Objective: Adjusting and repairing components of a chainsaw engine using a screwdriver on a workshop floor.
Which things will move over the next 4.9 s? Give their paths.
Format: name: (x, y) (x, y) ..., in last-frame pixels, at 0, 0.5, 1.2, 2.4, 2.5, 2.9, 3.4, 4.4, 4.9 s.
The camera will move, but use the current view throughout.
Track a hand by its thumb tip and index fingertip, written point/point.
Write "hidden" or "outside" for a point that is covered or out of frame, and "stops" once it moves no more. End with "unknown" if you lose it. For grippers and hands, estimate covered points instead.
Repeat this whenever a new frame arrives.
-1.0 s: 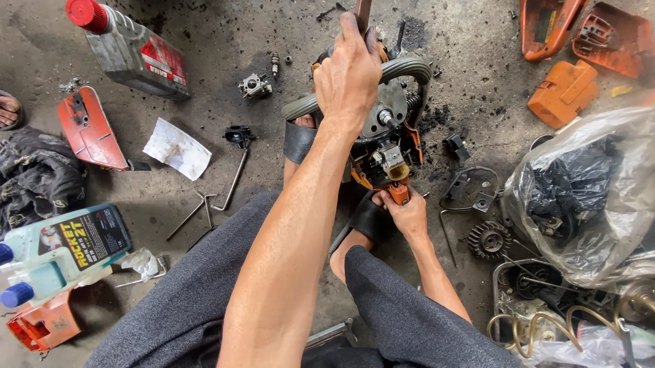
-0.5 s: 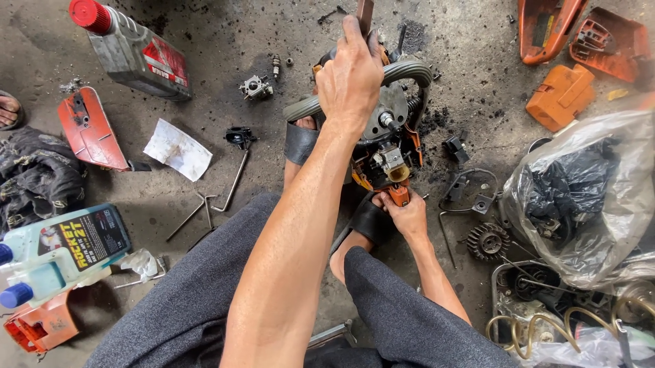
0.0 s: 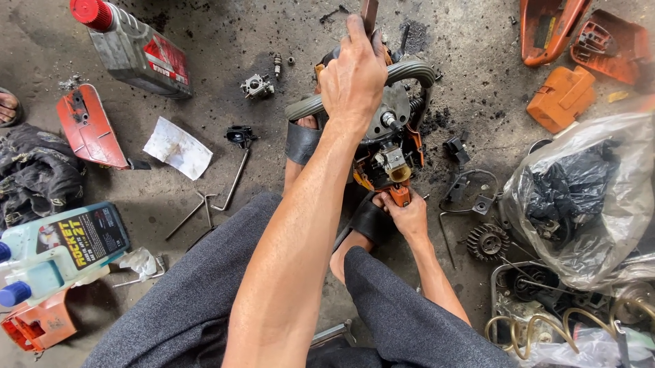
orange chainsaw body with grey handle: (384, 127) (385, 126) (374, 127) (362, 127) stops
metal T-handle screwdriver wrench: (368, 19) (369, 19) (321, 79) (393, 196) (388, 194) (384, 194) (385, 193) (384, 191) (394, 192)
left hand: (378, 34)/(358, 27) (379, 34)/(359, 25) (350, 85)/(339, 81) (340, 150)/(358, 162) (371, 194)/(374, 193) (367, 195)/(371, 194) (365, 196)/(370, 194) (367, 194)/(370, 193) (362, 174)/(369, 179)

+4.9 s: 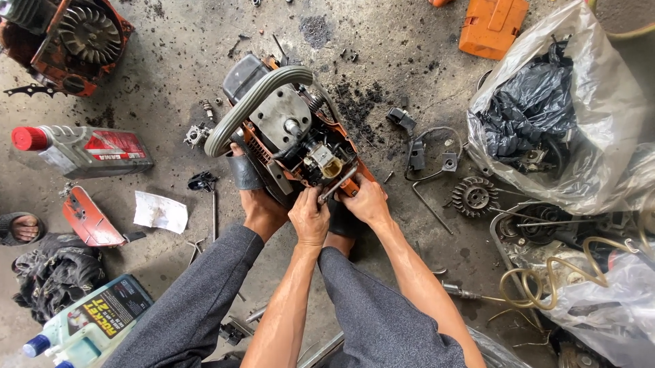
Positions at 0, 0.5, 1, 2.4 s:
metal T-handle screwdriver wrench: (336, 185) (334, 187) (332, 185) (359, 147)
left hand: (297, 180)/(307, 182) (321, 194)/(322, 192) (301, 179)/(308, 180) (347, 157)/(341, 141)

